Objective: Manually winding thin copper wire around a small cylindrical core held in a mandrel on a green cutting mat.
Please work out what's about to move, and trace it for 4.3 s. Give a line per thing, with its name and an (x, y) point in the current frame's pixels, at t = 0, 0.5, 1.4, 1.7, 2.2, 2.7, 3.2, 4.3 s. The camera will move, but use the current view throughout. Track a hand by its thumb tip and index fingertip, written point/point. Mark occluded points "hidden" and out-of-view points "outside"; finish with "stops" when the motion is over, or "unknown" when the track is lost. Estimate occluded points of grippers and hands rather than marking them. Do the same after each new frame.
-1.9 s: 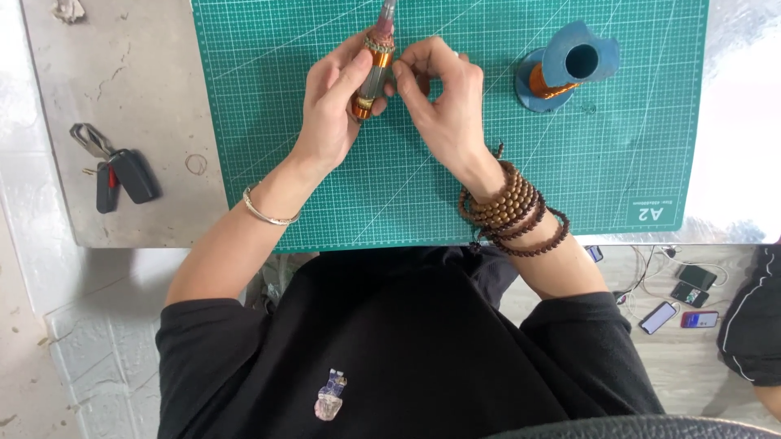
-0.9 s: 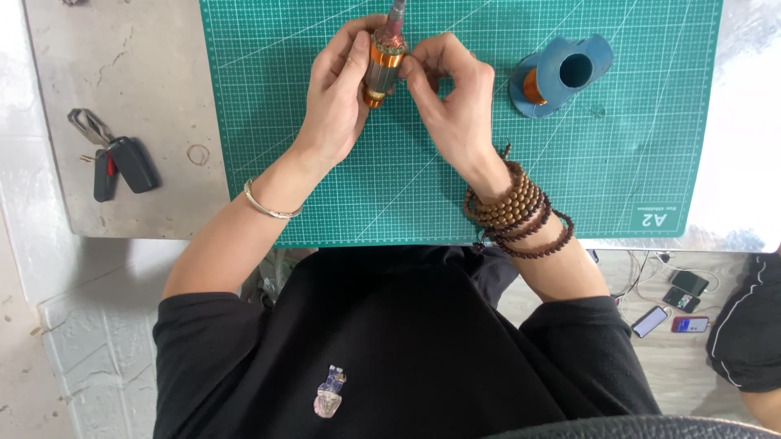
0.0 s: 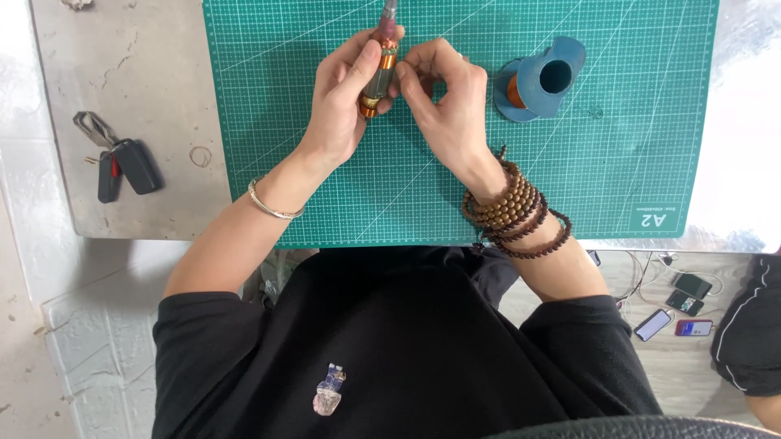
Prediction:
left hand: (377, 46)/(405, 34) (370, 40)/(396, 41) (379, 67)/(405, 35) (388, 62)/(407, 37) (372, 45)/(393, 32) (372, 45)/(395, 28) (372, 46)/(397, 25) (371, 46)/(383, 15)
right hand: (400, 63)/(404, 76) (405, 57)/(407, 70) (398, 66)/(405, 78) (395, 70)/(402, 82) (404, 60)/(409, 75) (405, 62)/(409, 75) (407, 64)/(408, 74) (445, 125)/(463, 113)

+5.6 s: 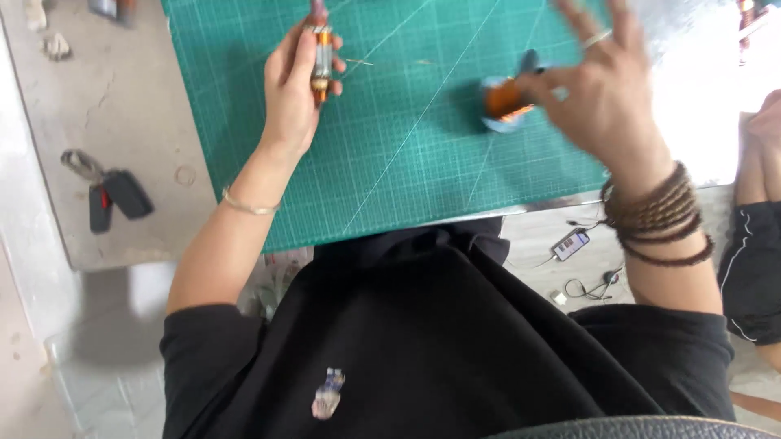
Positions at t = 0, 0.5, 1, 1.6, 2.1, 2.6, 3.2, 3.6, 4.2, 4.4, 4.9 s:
copper-wound motor armature: (321, 56) (332, 66) (332, 66) (342, 70) (341, 76) stops
blue spool of copper wire: (512, 94) (554, 55) (576, 54) (573, 47) stops
left hand: (314, 38)/(329, 18) (326, 45)/(341, 24) (325, 46)/(339, 24) (334, 53)/(348, 28) (341, 75)/(354, 37) (345, 80)/(359, 49) (336, 72)/(359, 36) (337, 71)/(359, 38) (336, 57)/(365, 36) (335, 54)/(353, 27) (341, 72)/(363, 43)
right hand: (516, 78)/(546, 89) (544, 36)/(598, 62) (594, 54)/(593, 39) (351, 67)/(358, 74) (355, 70)/(364, 80) (352, 74)/(363, 84) (356, 71)/(365, 80) stops

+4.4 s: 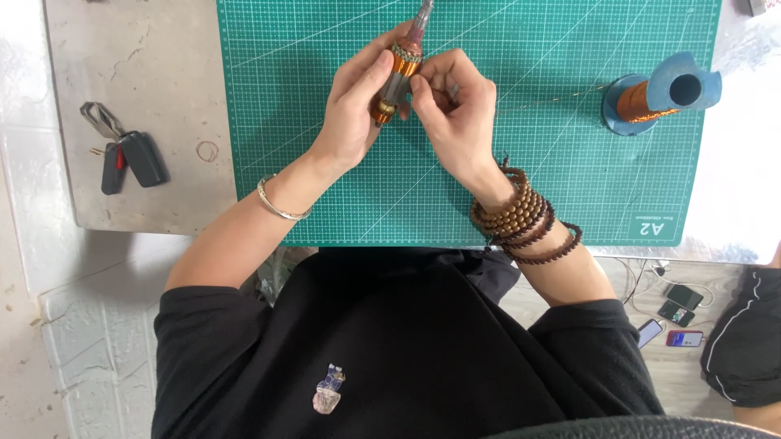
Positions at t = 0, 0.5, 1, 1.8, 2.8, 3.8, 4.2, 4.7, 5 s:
left hand: (390, 55)/(415, 26) (393, 75)/(423, 47) (396, 85)/(423, 53) (386, 55)/(416, 33) (392, 55)/(421, 35) (394, 72)/(425, 57) (393, 52)/(420, 26) (397, 56)/(413, 19) (395, 68)/(420, 31)

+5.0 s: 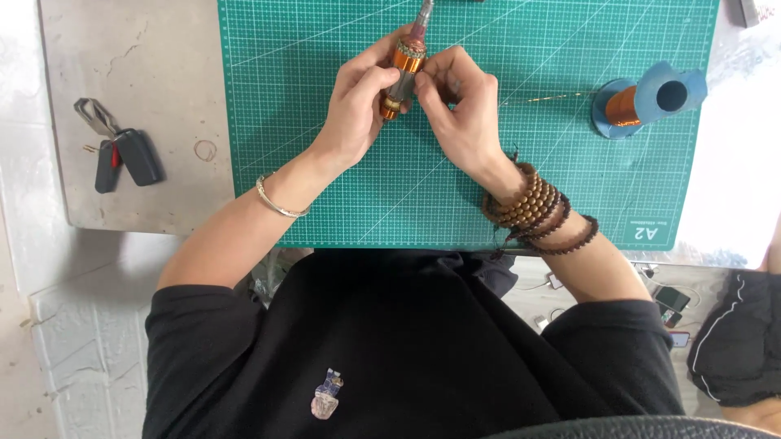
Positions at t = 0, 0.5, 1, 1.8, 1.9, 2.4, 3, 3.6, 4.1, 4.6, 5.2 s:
left hand: (398, 70)/(422, 34) (405, 83)/(423, 47) (405, 63)/(426, 34) (397, 80)/(428, 55) (402, 84)/(430, 58) (399, 58)/(433, 54) (402, 58)/(430, 48) (404, 62)/(419, 50) (406, 61)/(426, 41) (401, 58)/(419, 49) (398, 58)/(420, 68)

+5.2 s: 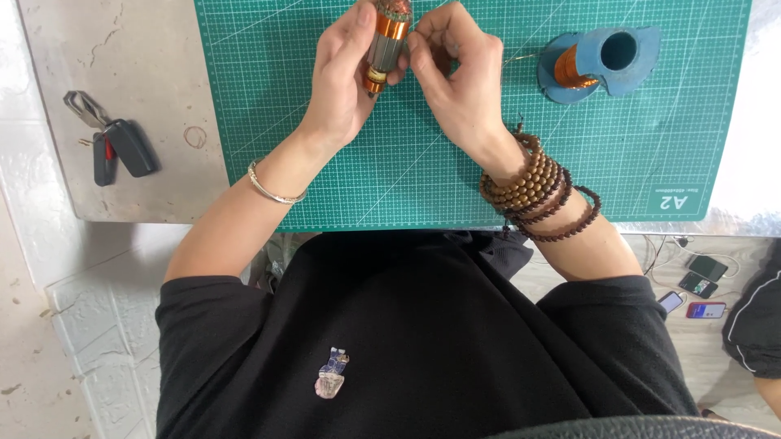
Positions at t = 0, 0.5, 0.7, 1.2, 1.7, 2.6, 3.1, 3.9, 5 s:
left hand: (377, 16)/(405, 26) (380, 18)/(399, 29) (384, 22)/(410, 12) (389, 24)/(407, 13) (389, 23)/(403, 25) (387, 43)/(401, 39) (392, 43)/(406, 21) (386, 20)/outside (391, 29)/(410, 9)

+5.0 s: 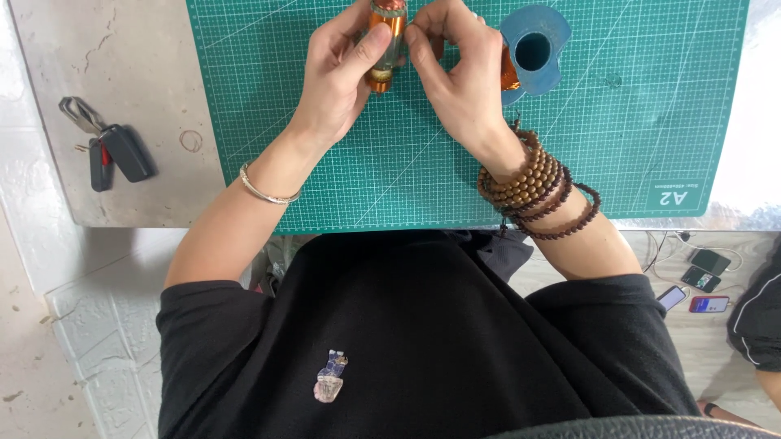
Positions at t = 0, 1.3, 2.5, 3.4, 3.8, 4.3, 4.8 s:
copper-wound motor armature: (386, 41) (377, 34) (366, 27) (367, 30) (368, 28) (367, 30) (382, 47)
blue spool of copper wire: (525, 56) (529, 83) (635, 68) (647, 53) (654, 48) (660, 36) (666, 41)
left hand: (385, 30)/(405, 9) (387, 21)/outside (369, 7)/outside (371, 8)/outside (369, 8)/outside (369, 12)/outside (380, 32)/outside
right hand: (411, 27)/(415, 44) (508, 74)/(543, 81) (695, 65)/(666, 48) (752, 47)/(700, 23) (680, 55)/(682, 39) (676, 62)/(688, 29) (413, 50)/(419, 25)

